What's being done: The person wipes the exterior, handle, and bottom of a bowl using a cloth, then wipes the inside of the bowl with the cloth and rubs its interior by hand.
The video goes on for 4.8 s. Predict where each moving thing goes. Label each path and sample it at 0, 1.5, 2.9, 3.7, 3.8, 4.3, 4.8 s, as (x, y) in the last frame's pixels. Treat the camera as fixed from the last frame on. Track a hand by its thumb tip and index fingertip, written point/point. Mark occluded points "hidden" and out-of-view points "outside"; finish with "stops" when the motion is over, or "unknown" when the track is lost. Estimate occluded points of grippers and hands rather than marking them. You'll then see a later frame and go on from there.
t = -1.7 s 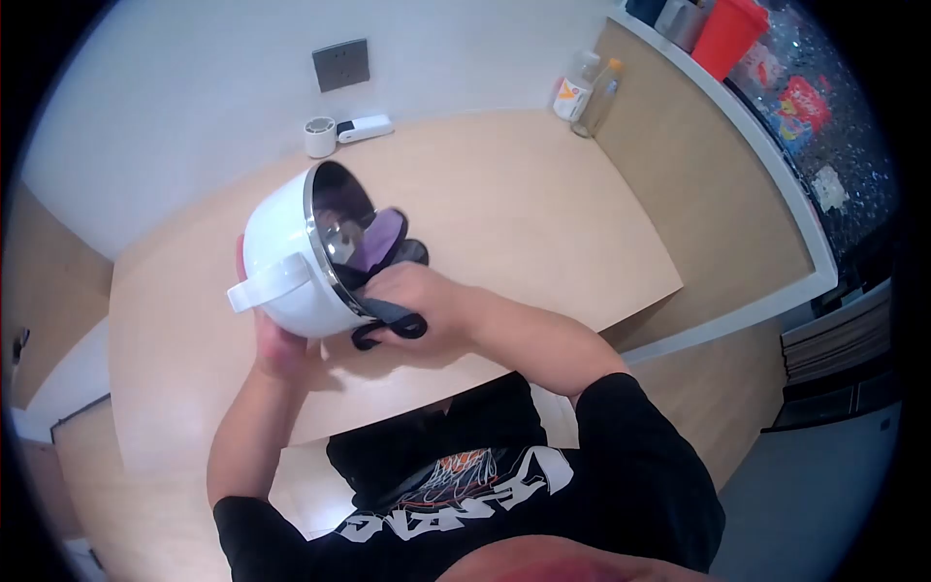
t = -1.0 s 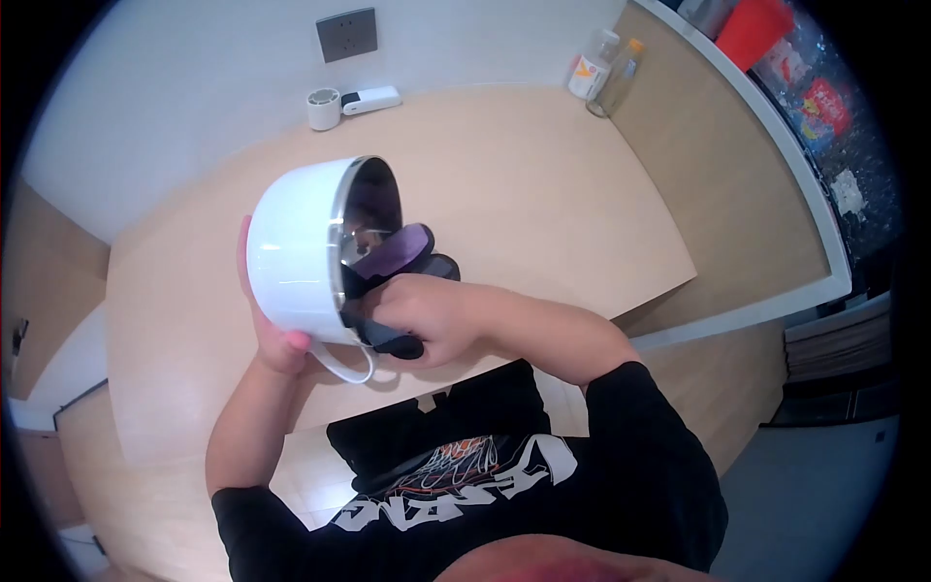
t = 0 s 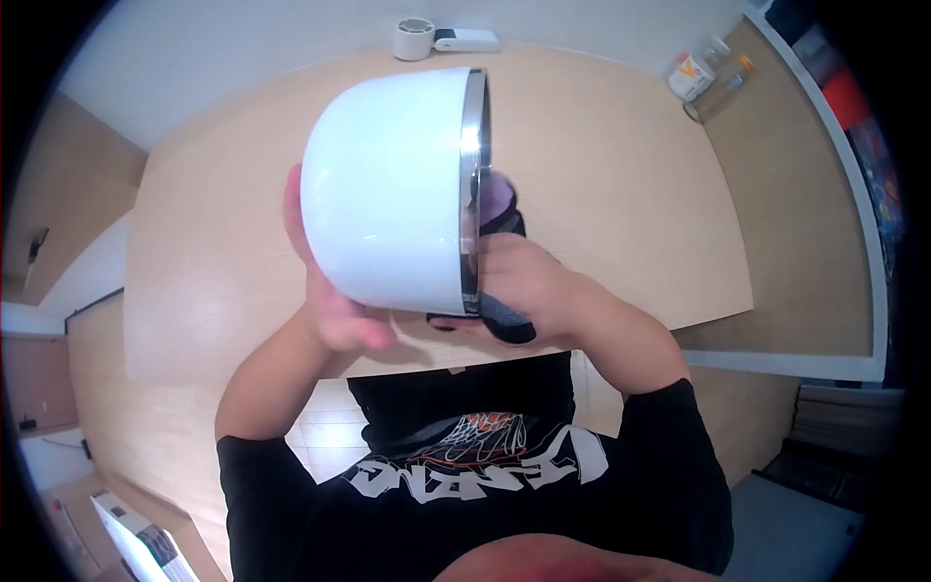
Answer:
white steel-lined bowl with handle: (396, 192) (398, 190) (387, 209) (396, 204) (405, 197) (394, 204) (393, 208)
purple and dark gray cloth: (498, 227) (474, 220) (467, 240) (465, 239) (470, 230) (473, 231) (457, 229)
left hand: (360, 340)/(316, 157) (236, 214)/(335, 150) (313, 331)/(341, 171) (296, 303)/(329, 155) (268, 314)/(328, 145) (320, 260)/(348, 159) (264, 185)/(368, 124)
right hand: (448, 325)/(442, 295) (459, 303)/(451, 282) (451, 346)/(429, 319) (450, 344)/(434, 317) (464, 320)/(446, 304) (448, 325)/(445, 306) (452, 314)/(441, 292)

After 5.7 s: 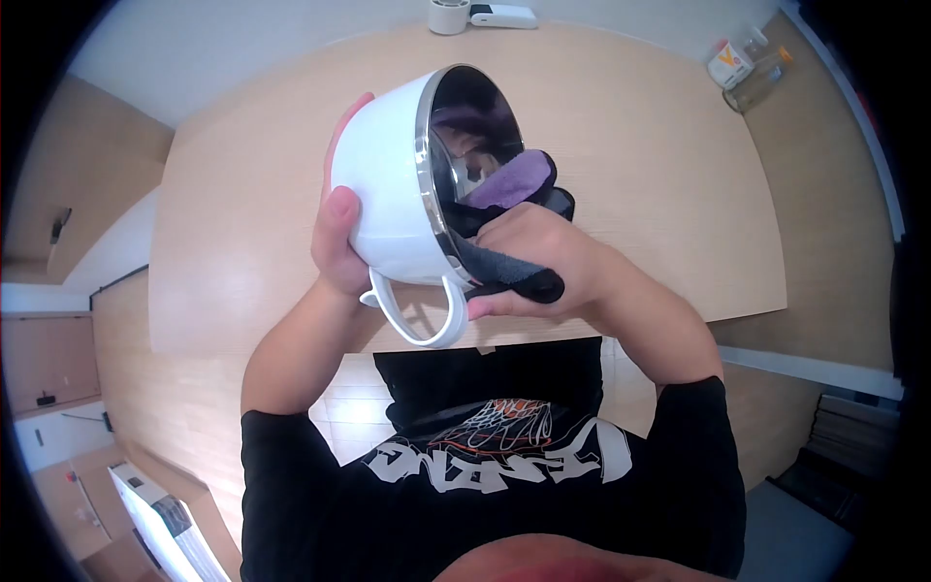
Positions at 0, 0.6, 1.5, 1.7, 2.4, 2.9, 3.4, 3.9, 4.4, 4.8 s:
white steel-lined bowl with handle: (422, 175) (418, 162) (437, 154) (429, 144) (450, 152) (431, 177) (425, 156) (438, 166) (425, 156) (449, 175)
purple and dark gray cloth: (503, 204) (499, 193) (504, 196) (528, 197) (529, 237) (480, 180) (446, 223) (481, 181) (440, 205) (434, 181)
left hand: (337, 184)/(380, 107) (297, 241)/(327, 98) (309, 188)/(397, 139) (424, 275)/(342, 120) (440, 239)/(401, 110) (328, 146)/(418, 114) (304, 176)/(407, 111) (318, 135)/(404, 108) (304, 146)/(379, 113) (299, 169)/(413, 93)
right hand: (471, 324)/(476, 287) (475, 304)/(483, 273) (464, 292)/(467, 261) (456, 298)/(465, 260) (463, 276)/(473, 258) (513, 156)/(466, 135) (450, 321)/(452, 254) (536, 193)/(508, 168) (488, 237)/(484, 231) (438, 119)/(392, 106)

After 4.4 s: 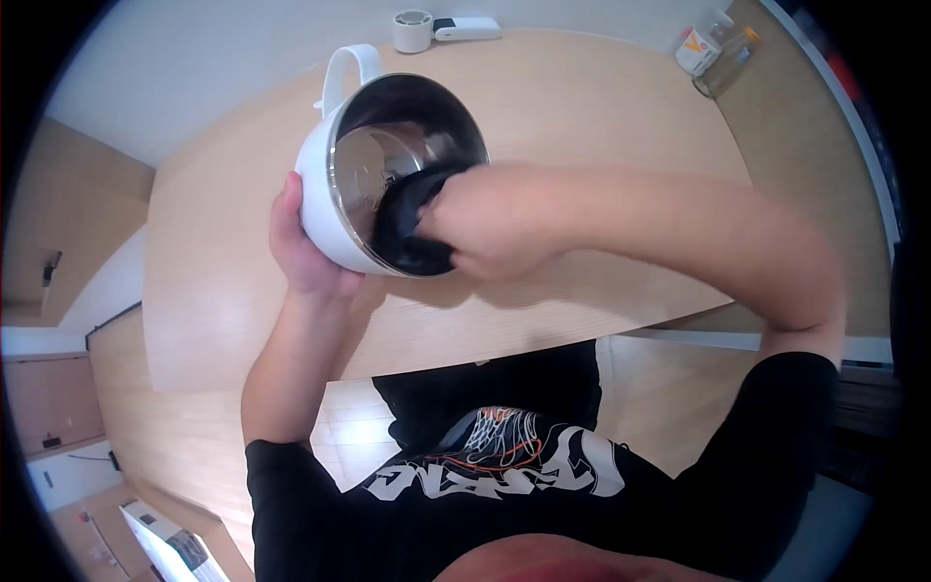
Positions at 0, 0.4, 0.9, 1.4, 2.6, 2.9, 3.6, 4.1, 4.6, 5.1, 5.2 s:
white steel-lined bowl with handle: (393, 175) (412, 191) (379, 166) (373, 165) (381, 168) (395, 171) (404, 176) (406, 174) (392, 161) (379, 156) (378, 158)
purple and dark gray cloth: (412, 221) (384, 199) (373, 200) (369, 222) (426, 203) (405, 233) (436, 231) (438, 229) (431, 168) (414, 182) (400, 195)
left hand: (276, 176)/(345, 137) (269, 199)/(372, 114) (264, 174)/(339, 124) (247, 187)/(318, 131) (297, 173)/(367, 135) (282, 178)/(357, 137) (317, 167)/(378, 138) (318, 167)/(376, 135) (297, 151)/(359, 117) (284, 158)/(342, 122) (282, 163)/(340, 126)
right hand: (461, 247)/(457, 242) (381, 139)/(339, 132) (419, 200)/(385, 205) (427, 256)/(408, 253) (460, 205)/(453, 197) (456, 249)/(440, 254) (469, 250)/(431, 243) (470, 244)/(430, 237) (404, 141)/(377, 133) (440, 168)/(421, 160) (440, 196)/(430, 194)

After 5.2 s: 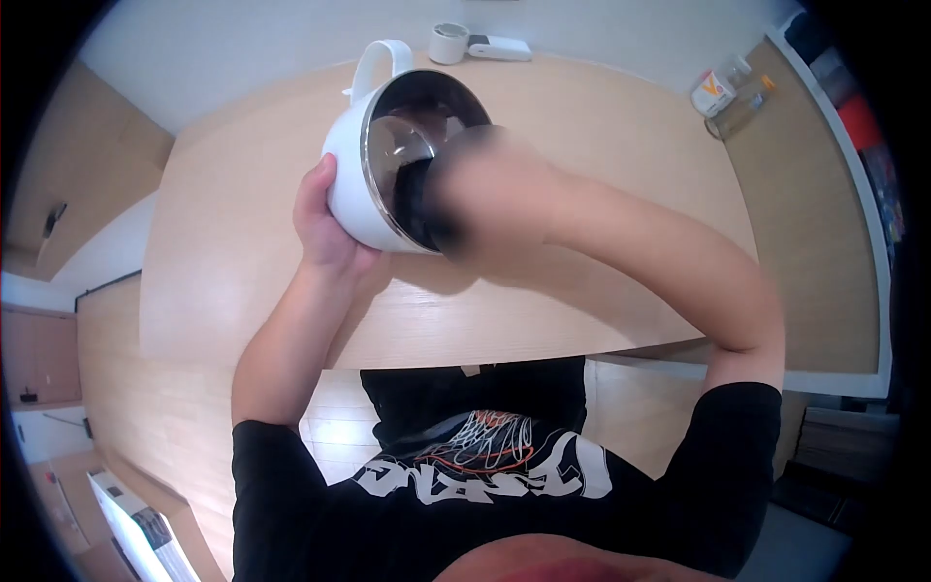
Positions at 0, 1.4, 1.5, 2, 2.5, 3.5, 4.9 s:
white steel-lined bowl with handle: (407, 162) (396, 152) (393, 147) (400, 151) (406, 151) (408, 150) (413, 155)
purple and dark gray cloth: (422, 201) (407, 199) (433, 224) (422, 231) (406, 109) (368, 175) (430, 207)
right hand: (461, 207)/(450, 203) (439, 223)/(420, 224) (393, 193)/(372, 200) (381, 191)/(362, 207) (445, 133)/(435, 130) (367, 205)/(359, 186) (373, 157)/(358, 156)

